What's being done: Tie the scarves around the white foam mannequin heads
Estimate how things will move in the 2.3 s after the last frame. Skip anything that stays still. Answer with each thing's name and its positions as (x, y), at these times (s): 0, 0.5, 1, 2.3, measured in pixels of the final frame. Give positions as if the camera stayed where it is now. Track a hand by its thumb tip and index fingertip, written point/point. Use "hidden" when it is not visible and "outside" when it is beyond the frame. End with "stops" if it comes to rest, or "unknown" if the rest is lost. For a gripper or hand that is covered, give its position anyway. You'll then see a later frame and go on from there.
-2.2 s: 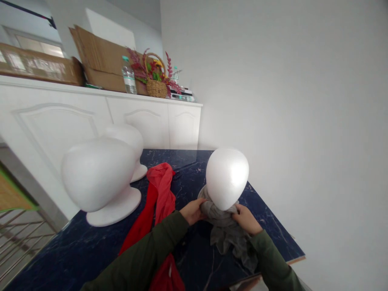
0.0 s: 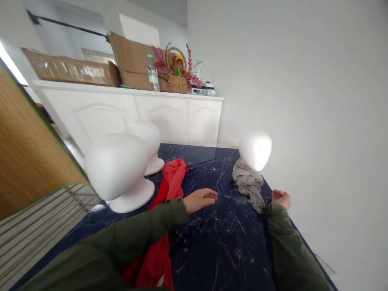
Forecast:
white foam mannequin head: (118, 170) (118, 170) (120, 169) (208, 194)
coral pink scarf: (173, 188) (173, 188) (173, 188) (171, 224)
left hand: (215, 201)/(217, 195) (71, 184)/(93, 183) (86, 183)/(114, 174) (155, 214)/(170, 216)

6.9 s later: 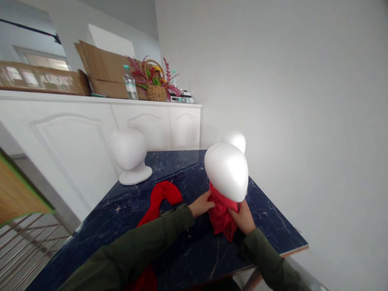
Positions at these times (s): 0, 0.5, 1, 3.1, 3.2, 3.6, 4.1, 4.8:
white foam mannequin head: (226, 173) (251, 164) (247, 164) stops
coral pink scarf: (222, 213) (240, 189) (229, 193) stops
white foam mannequin head: (129, 153) (129, 153) (129, 153) (151, 196) (156, 198) (147, 199) stops
red scarf: (154, 207) (154, 207) (154, 207) (198, 224) (202, 226) (210, 239) outside hidden
left hand: (214, 206)/(221, 194) (226, 191)/(224, 182) (149, 226)/(146, 217) (164, 227)/(157, 212) (166, 227)/(156, 211) (171, 286)/(178, 272) (181, 278)/(191, 268) (110, 252)/(131, 244)
right hand: (227, 210)/(230, 195) (245, 192)/(248, 190) (233, 210)/(236, 203) (209, 198)/(211, 206) (210, 203)/(212, 211) (216, 218)/(217, 225) (257, 252)/(247, 262) (234, 231)/(227, 236)

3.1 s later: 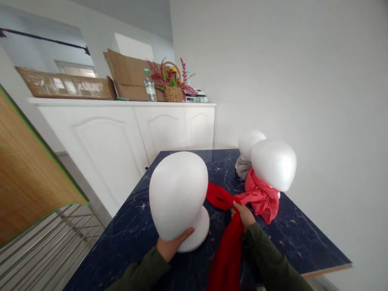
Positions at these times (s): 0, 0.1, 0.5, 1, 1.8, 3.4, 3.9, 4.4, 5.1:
red scarf: (232, 230) (238, 233) (253, 249) outside outside (211, 227) (224, 221) (200, 253) (205, 278)
left hand: (189, 226)/(180, 211) (191, 227)/(180, 210) (202, 289)/(210, 276) (221, 287)/(227, 276) (150, 251)/(166, 244) unknown
right hand: (233, 200)/(234, 209) (235, 205)/(236, 214) (245, 223)/(245, 230) (308, 270)/(293, 280) (277, 242)/(265, 246) (244, 217)/(239, 211) (215, 186)/(215, 187) (201, 228)/(198, 217) (192, 259)/(191, 229)

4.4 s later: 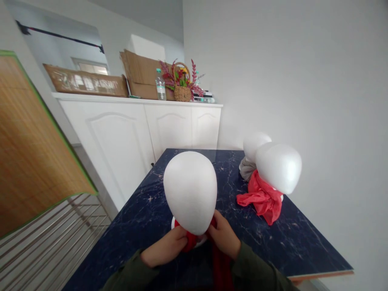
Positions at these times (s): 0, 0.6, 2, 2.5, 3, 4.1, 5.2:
white foam mannequin head: (190, 192) (190, 192) (190, 192) (215, 193) (325, 213) stops
red scarf: (206, 241) (209, 264) (205, 238) (212, 250) (302, 258) (304, 254) (304, 254)
left hand: (190, 240)/(203, 237) (205, 240)/(210, 229) (171, 229)/(181, 217) (194, 242)/(203, 215) (284, 257)/(287, 226) (235, 262)/(243, 244) (205, 221)/(209, 213)
right hand: (205, 221)/(203, 212) (197, 248)/(196, 221) (220, 219)/(217, 214) unknown

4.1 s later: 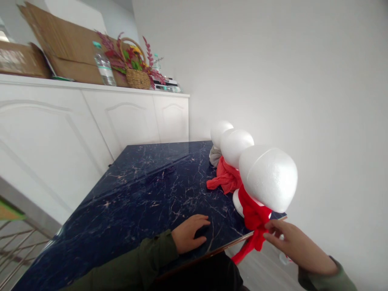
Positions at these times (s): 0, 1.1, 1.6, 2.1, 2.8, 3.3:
left hand: (203, 240)/(210, 223) (175, 213)/(178, 204) (174, 213)/(178, 205) (174, 213)/(178, 205) (174, 211)/(178, 201) (251, 227)/(241, 199)
right hand: (262, 234)/(260, 230) (170, 200)/(166, 198) (171, 199)/(166, 198) (171, 199)/(165, 198) (188, 232)/(181, 221) (273, 204)/(268, 201)

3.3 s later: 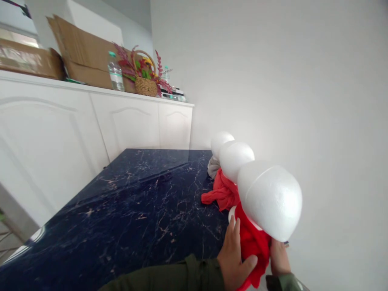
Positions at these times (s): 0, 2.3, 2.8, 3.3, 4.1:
white foam mannequin head: (269, 200) (168, 171) (168, 171) (168, 171) (162, 165)
red scarf: (253, 243) (211, 168) (81, 247) (130, 221) (132, 246)
left hand: (248, 257)/(239, 220) (137, 137)/(137, 139) (95, 138)/(102, 144) unknown
right hand: (275, 230)/(269, 224) (212, 141)/(208, 142) outside/(103, 254) (135, 230)/(135, 216) (176, 206)/(174, 188)

